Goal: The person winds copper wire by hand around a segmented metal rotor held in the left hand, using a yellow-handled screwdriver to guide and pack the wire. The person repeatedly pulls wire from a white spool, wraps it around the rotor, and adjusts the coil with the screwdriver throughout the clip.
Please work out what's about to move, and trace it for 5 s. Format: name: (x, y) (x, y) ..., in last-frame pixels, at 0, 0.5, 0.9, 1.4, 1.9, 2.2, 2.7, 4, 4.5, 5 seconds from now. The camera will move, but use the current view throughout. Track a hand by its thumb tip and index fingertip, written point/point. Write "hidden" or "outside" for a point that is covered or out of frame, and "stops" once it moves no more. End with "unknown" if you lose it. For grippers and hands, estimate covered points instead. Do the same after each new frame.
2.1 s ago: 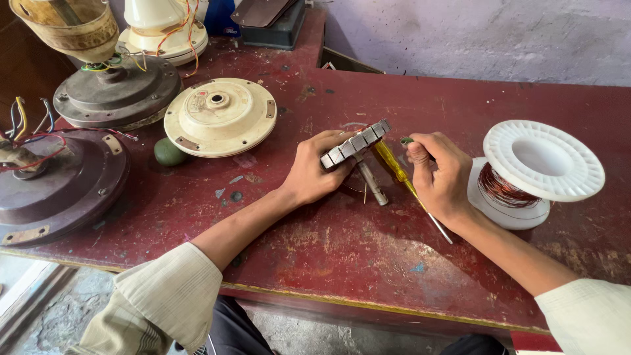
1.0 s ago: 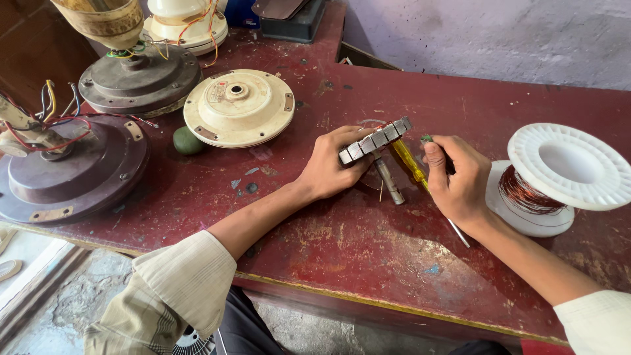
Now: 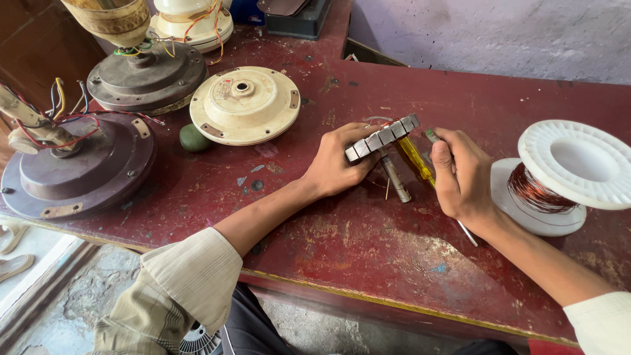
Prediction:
small gray-green piece of sandpaper: (432, 135) (434, 132) (437, 132) (432, 132) (435, 132) (424, 126) (400, 139) (410, 121) stops
right hand: (437, 143)/(430, 139) (435, 139)/(429, 122) (437, 140)/(432, 122) (434, 140)/(428, 123) (435, 142)/(431, 126) (428, 137)/(425, 119) (404, 146)/(400, 126) (411, 139)/(403, 117) stops

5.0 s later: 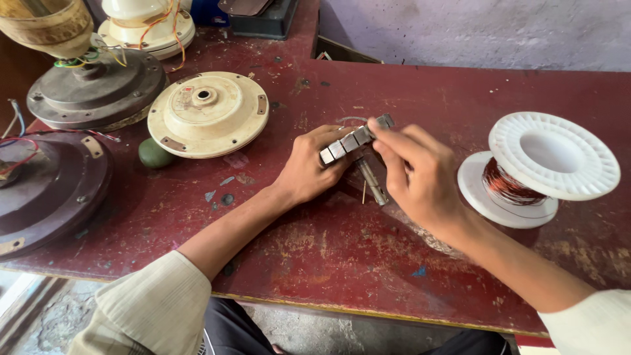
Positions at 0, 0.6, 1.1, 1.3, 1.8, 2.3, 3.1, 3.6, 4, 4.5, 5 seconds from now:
small gray-green piece of sandpaper: (381, 122) (372, 128) (372, 137) (371, 134) (382, 118) (382, 122) (374, 123) (387, 117) (378, 130) (376, 125) (372, 122)
right hand: (377, 141)/(370, 122) (374, 153)/(368, 126) (380, 152)/(369, 130) (383, 147)/(374, 125) (388, 143)/(378, 122) stops

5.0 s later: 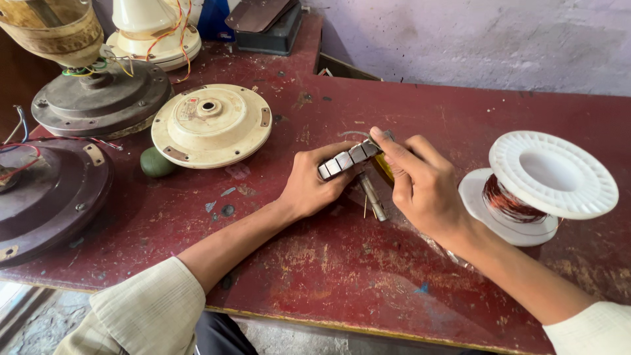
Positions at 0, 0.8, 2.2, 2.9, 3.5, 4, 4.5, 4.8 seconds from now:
small gray-green piece of sandpaper: (375, 140) (379, 142) (397, 133) (384, 138) (381, 132) (372, 143) (385, 135) (384, 137)
right hand: (392, 162)/(376, 134) (403, 168)/(380, 140) (405, 155)/(400, 127) (402, 160)/(387, 131) (407, 171)/(387, 135) (403, 174)/(374, 146) (405, 159)/(385, 128) (409, 161)/(385, 129)

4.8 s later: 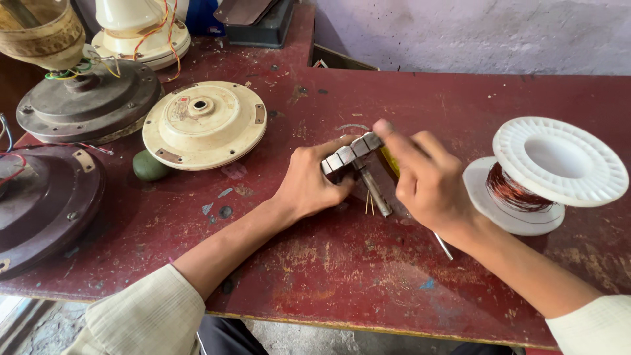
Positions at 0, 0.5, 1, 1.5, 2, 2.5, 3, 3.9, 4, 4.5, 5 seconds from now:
left hand: (345, 178)/(355, 138) (338, 184)/(353, 138) (343, 182)/(355, 136) (348, 166)/(355, 136) (345, 165)/(352, 135) (351, 168)/(357, 140) (357, 162)/(359, 136) (349, 168)/(353, 139) (350, 166)/(353, 136) (347, 171)/(355, 140) (364, 166)/(377, 121)
right hand: (408, 156)/(382, 123) (410, 157)/(397, 119) (404, 163)/(374, 143) (402, 163)/(379, 129) (407, 166)/(379, 125) (411, 160)/(383, 127) (412, 164)/(386, 128) (406, 157)/(384, 121) (400, 158)/(381, 120) (402, 159)/(376, 123) (413, 159)/(390, 121)

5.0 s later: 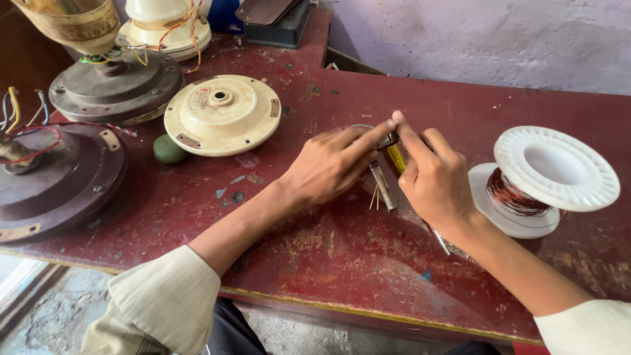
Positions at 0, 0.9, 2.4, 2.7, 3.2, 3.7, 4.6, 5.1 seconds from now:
left hand: (375, 159)/(390, 116) (371, 149)/(368, 127) (373, 153)/(371, 131) (374, 153)/(371, 136) (371, 151)/(369, 134) (373, 150)/(369, 132) (372, 149)/(371, 126) (373, 148)/(376, 130)
right hand: (420, 156)/(401, 118) (415, 161)/(393, 121) (421, 154)/(400, 121) (413, 161)/(392, 120) (415, 166)/(392, 124) (410, 158)/(387, 122) (420, 155)/(398, 117) (409, 164)/(396, 124)

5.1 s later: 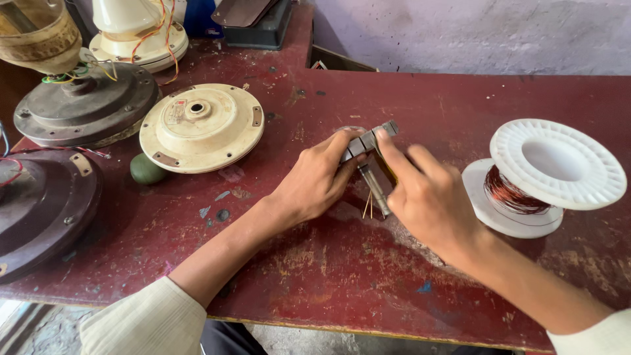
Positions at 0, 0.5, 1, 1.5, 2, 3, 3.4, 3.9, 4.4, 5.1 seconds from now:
small gray-green piece of sandpaper: (380, 131) (403, 118) (393, 123) (383, 128) (388, 130) (384, 143) (378, 134) (376, 154) (386, 135) (389, 132)
left hand: (360, 156)/(361, 136) (359, 159)/(360, 135) (357, 160)/(362, 135) (341, 161)/(352, 135) (361, 159)/(366, 130) (368, 153)/(379, 131) (372, 157)/(377, 135) (371, 154)/(374, 131) (368, 158)/(376, 137) (371, 156)/(374, 138)
right hand: (400, 170)/(382, 128) (424, 134)/(403, 108) (407, 161)/(385, 122) (417, 151)/(391, 121) (398, 151)/(398, 116) (406, 166)/(378, 133) (405, 160)/(379, 136) (404, 165)/(373, 134) (403, 159)/(385, 128) (406, 159)/(383, 130)

